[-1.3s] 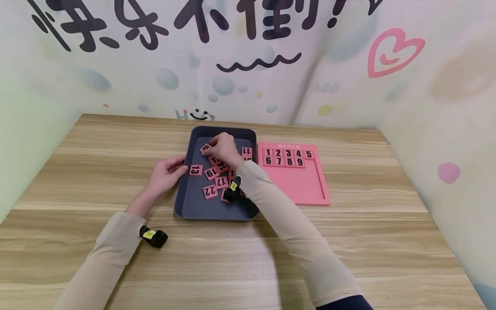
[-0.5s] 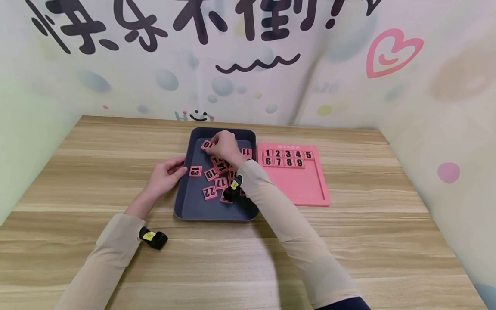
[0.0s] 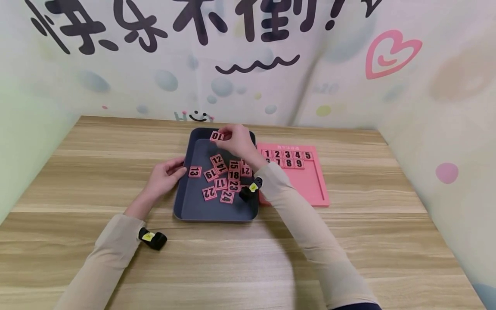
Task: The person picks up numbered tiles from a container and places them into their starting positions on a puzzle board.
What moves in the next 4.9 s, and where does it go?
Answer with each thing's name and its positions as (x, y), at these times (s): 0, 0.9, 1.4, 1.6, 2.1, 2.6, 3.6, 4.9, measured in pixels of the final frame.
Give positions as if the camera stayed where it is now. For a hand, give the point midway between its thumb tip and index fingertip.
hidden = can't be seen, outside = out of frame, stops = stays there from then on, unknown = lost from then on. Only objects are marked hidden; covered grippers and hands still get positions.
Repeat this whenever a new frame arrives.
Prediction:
pink number 10 tile: (218, 136) (264, 140) (292, 149) (297, 153) (306, 162) (310, 176) (305, 180) (313, 180)
right hand: (216, 138) (263, 142) (289, 152) (295, 155) (305, 165) (306, 178) (307, 183) (312, 182)

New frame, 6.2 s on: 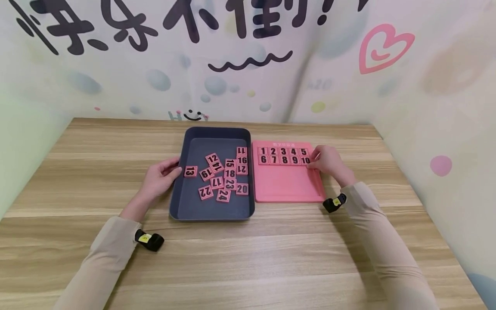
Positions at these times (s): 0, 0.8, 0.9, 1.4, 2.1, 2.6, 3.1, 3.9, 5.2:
pink number 11 tile: (242, 150) (242, 150) (242, 150) hidden hidden (236, 145) (258, 151) (275, 173) (265, 169)
right hand: (309, 163) (253, 145) (245, 145) (233, 146) (234, 147) (232, 144) (255, 152) (269, 176) (268, 175)

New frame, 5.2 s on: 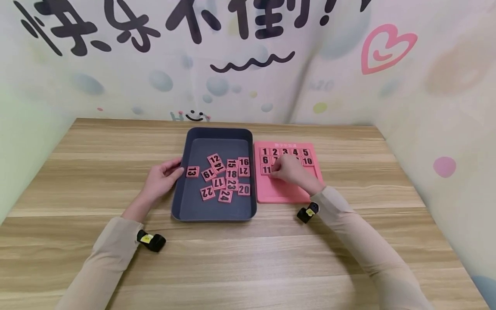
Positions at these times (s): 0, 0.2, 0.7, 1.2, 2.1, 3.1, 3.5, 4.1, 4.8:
pink number 12 tile: (214, 159) (214, 159) (214, 159) (214, 159) (214, 159) (219, 147) (250, 146) (279, 168) (278, 169)
right hand: (269, 176) (270, 176) (254, 158) (220, 149) (212, 157) (220, 149) (251, 148) (281, 170) (279, 171)

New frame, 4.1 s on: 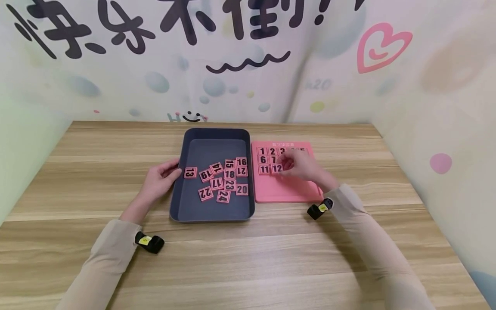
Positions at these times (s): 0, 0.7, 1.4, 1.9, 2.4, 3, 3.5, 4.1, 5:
pink number 13 tile: (191, 173) (191, 173) (191, 173) (191, 173) (191, 173) (191, 173) (191, 173) (190, 172) (215, 151)
right hand: (278, 170) (276, 171) (249, 163) (224, 177) (214, 181) (201, 169) (188, 161) (189, 171) (215, 153)

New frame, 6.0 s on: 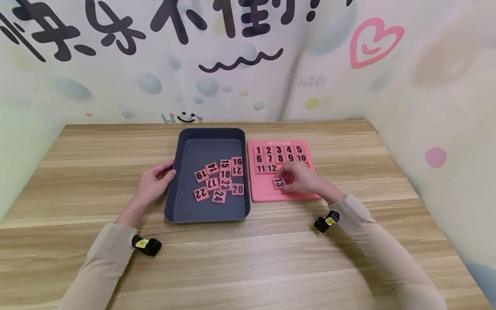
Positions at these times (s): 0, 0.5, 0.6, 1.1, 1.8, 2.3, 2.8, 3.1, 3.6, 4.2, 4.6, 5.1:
pink number 13 tile: (279, 183) (282, 180) (282, 180) (283, 171) stops
pink number 14 tile: (212, 168) (212, 168) (212, 168) (212, 168) (212, 168) (212, 168) (212, 168) (212, 168) (211, 167) (207, 155) (225, 149) (277, 158)
right hand: (278, 184) (281, 182) (281, 183) (284, 173) (281, 164) (234, 156) (205, 158) (207, 163) (211, 168) (207, 156) (225, 151) (273, 161)

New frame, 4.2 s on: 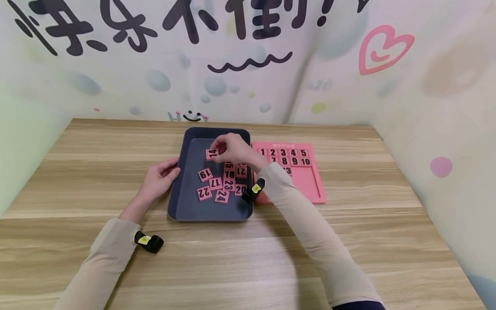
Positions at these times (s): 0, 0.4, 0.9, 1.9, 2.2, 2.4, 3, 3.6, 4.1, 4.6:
pink number 14 tile: (212, 154) (231, 149) (281, 160) (298, 171) stops
right hand: (212, 155) (231, 151) (278, 163) (298, 178) (299, 177) (300, 176) (285, 162) (242, 155) (225, 159) (226, 161)

